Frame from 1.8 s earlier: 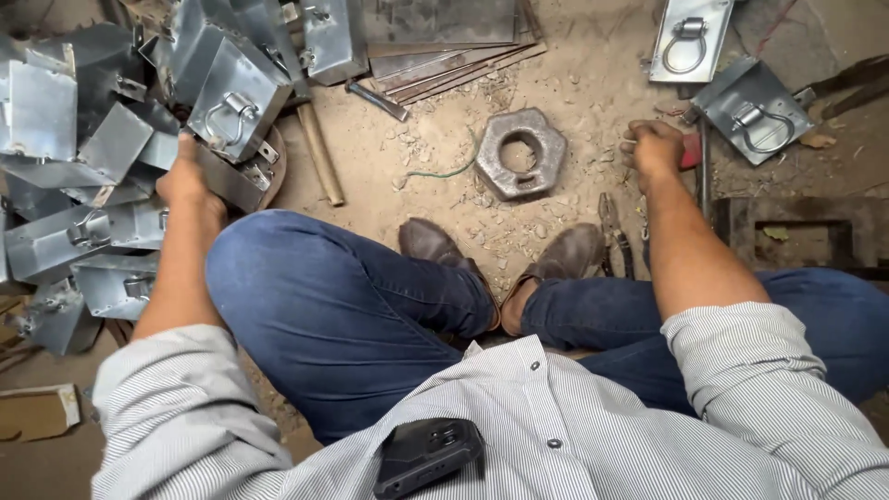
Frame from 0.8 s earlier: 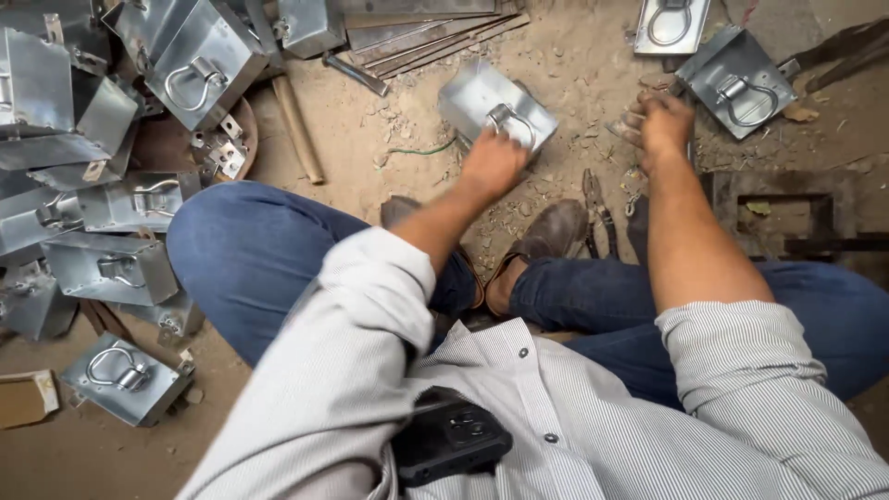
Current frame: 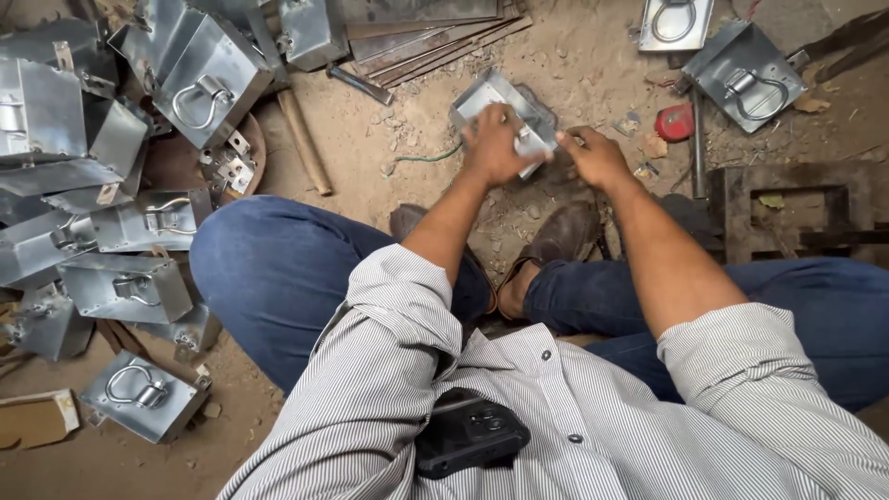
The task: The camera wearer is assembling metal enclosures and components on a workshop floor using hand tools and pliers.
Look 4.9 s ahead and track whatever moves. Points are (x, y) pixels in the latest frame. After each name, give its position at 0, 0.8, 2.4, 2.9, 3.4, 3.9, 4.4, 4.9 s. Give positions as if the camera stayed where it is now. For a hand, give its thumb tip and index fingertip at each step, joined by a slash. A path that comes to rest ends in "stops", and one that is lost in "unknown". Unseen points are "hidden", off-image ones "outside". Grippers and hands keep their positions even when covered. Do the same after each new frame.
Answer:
metal box with ring handle: (500, 122) (509, 129) (644, 44) stops
metal box with ring handle: (39, 108) (39, 108) hidden (350, 33) (518, 120) (531, 120) (538, 130) (527, 106)
left hand: (540, 162)/(518, 130) (393, 63)/(381, 34) unknown
right hand: (558, 139)/(568, 137) (549, 146)/(554, 128) (622, 91)/(624, 84) (607, 87)/(604, 83) (570, 110)/(573, 103) (549, 138)/(547, 119) (643, 151)/(648, 137) (624, 233)/(639, 216)

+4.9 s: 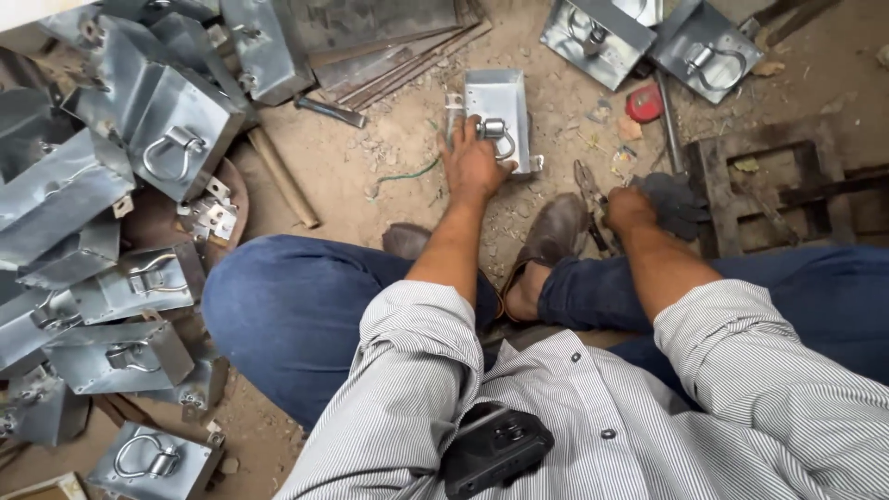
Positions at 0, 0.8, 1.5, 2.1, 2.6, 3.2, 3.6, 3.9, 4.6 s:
metal box with ring handle: (496, 121) (490, 123) (492, 127) (493, 141) (494, 142) (498, 141) stops
pliers with taped handles: (593, 204) (585, 204) (572, 134) (545, 195) (518, 195) (518, 188) (519, 185) (522, 185) (532, 188)
left hand: (514, 168)/(490, 156) (509, 170)/(493, 154) (507, 167)/(497, 156) (505, 107)/(501, 93) (509, 107)/(505, 96) (509, 107)/(502, 92) (508, 105)/(501, 93) (510, 106)/(501, 94) (508, 97)/(505, 91)
right hand: (605, 222)/(615, 203) (605, 206)/(626, 190) (593, 143)/(592, 137) (541, 177)/(534, 187) (532, 178)/(526, 193) (529, 173)/(525, 182) (529, 180)/(523, 189) (532, 181)/(528, 190) (529, 185)/(543, 176)

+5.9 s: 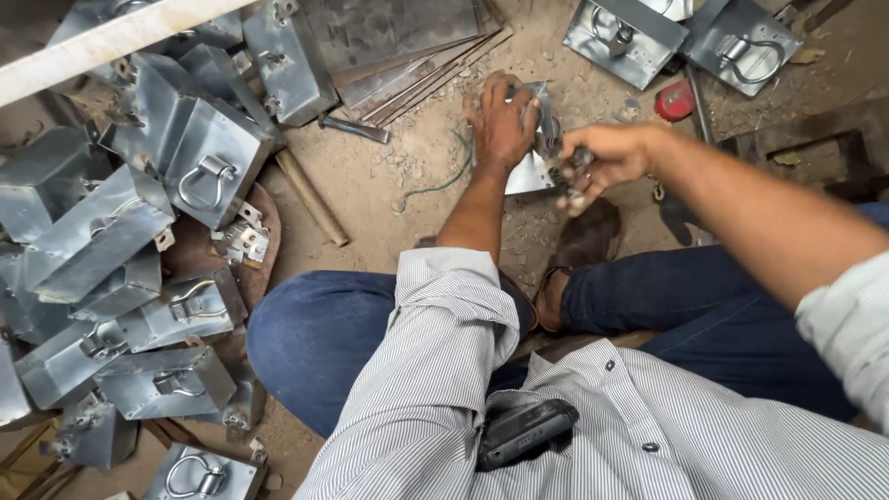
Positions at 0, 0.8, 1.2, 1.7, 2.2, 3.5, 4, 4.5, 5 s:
metal box with ring handle: (525, 139) (526, 139) (519, 128) (518, 125) (522, 130) (521, 112) outside outside outside
metal box with ring handle: (97, 232) (97, 232) (97, 232) (97, 232) (97, 232) (97, 232) (97, 232) (97, 232) (119, 224)
pliers with taped handles: (563, 162) (560, 187) (584, 165) (643, 132) (647, 123) (402, 156) (461, 163) (546, 147) (622, 126)
left hand: (534, 105)/(529, 95) (532, 106)/(532, 103) (530, 138)/(524, 131) (542, 170)/(510, 180) (509, 97)/(489, 40) (407, 173)/(395, 158) (481, 132)/(465, 103) (337, 113)/(315, 80) (181, 197)/(154, 195)
right hand: (562, 150)/(562, 163) (553, 187)/(552, 179) (593, 147)/(584, 158) (661, 150)/(648, 111) (666, 144)/(634, 120) (558, 138)/(551, 134) outside (537, 142)/(530, 143) (614, 122)/(604, 117)

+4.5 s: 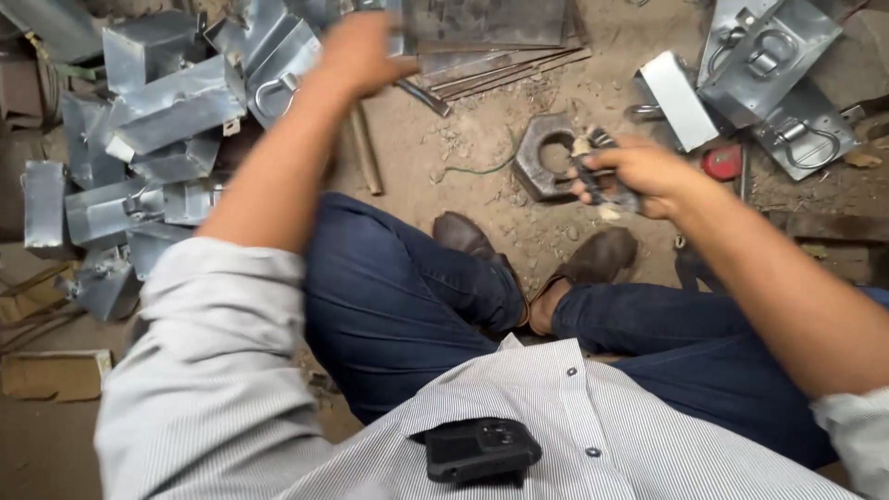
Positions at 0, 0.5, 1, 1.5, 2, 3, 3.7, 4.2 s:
metal box with ring handle: (174, 108) (188, 107) (282, 24) (590, 129) (574, 133) (576, 139) (765, 2) (808, 47)
pliers with taped handles: (597, 167) (678, 171) (693, 165) (724, 152) (700, 153) (683, 156) (797, 125) (724, 152)
left hand: (414, 70)/(404, 33) (249, 103)/(226, 93) (331, 113)/(315, 88) (565, 174)/(572, 173) (577, 189)/(576, 180) (555, 142)/(522, 142) (730, 25)/(698, 38) (432, 106)/(436, 89)
right hand: (591, 159)/(583, 158) (672, 164)/(664, 157) (687, 150)/(676, 144) (719, 144)/(709, 132) (694, 148)/(684, 144) (679, 152)/(670, 148) (790, 163)/(777, 112) (721, 167)/(701, 148)

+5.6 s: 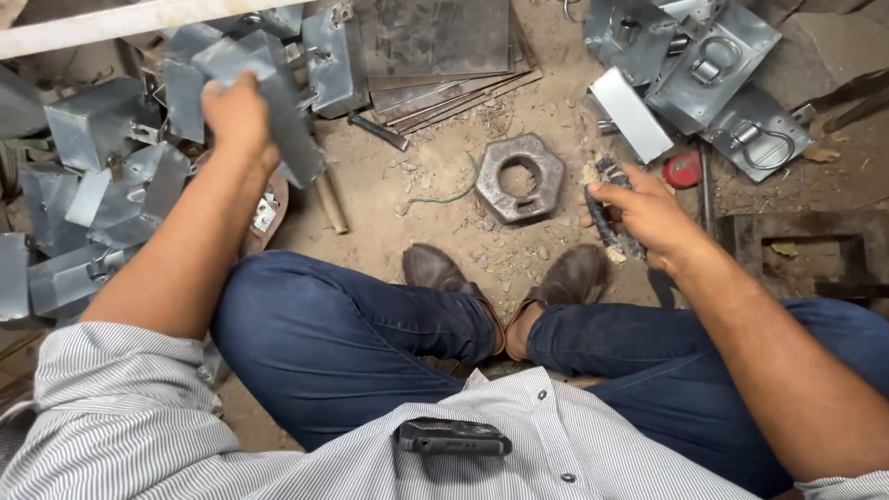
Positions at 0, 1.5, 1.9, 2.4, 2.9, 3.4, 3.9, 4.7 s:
metal box with ring handle: (261, 108) (504, 181) (501, 181) (506, 177) (504, 183) (512, 175) (519, 179) (519, 185)
pliers with taped handles: (611, 206) (621, 180) (619, 181) (620, 181) (613, 181) (605, 184) (591, 224) (579, 252)
left hand: (250, 75)/(244, 75) (513, 193)/(481, 142) (514, 184)/(483, 146) (512, 183)/(489, 157) (516, 164)/(519, 147) (516, 166)/(514, 165) (531, 189)/(527, 178) (525, 173)/(520, 141)
right hand: (595, 186)/(598, 168) (613, 178)/(607, 172) (611, 179)/(605, 174) (611, 179)/(605, 173) (606, 180)/(600, 173) (609, 208)/(595, 164) (593, 234)/(590, 191) (582, 260)/(568, 225)

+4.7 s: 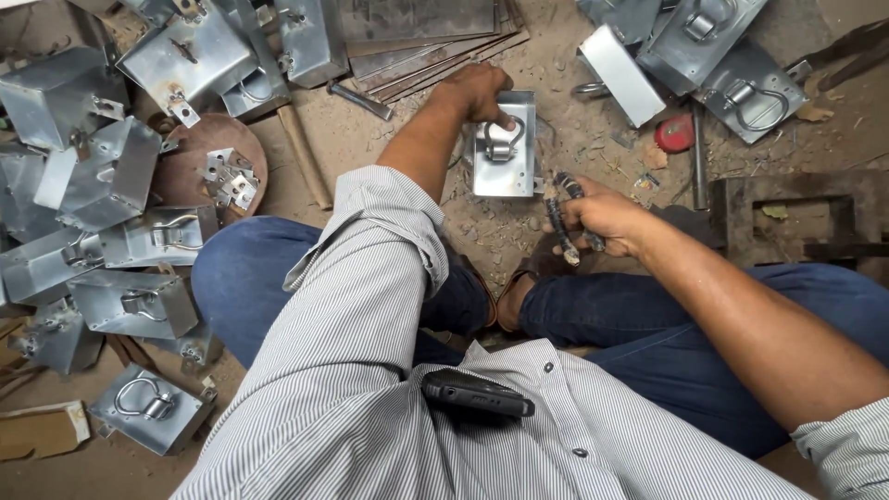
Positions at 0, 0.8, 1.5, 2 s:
pliers with taped handles: (567, 211) (539, 208) (532, 191) (539, 190)
left hand: (510, 132)/(504, 98) (481, 145)/(462, 124) (483, 150)/(464, 118) (501, 128)/(491, 97)
right hand: (570, 219)/(555, 185) (548, 217)/(534, 205) (531, 191)/(528, 193) (549, 195)/(540, 198)

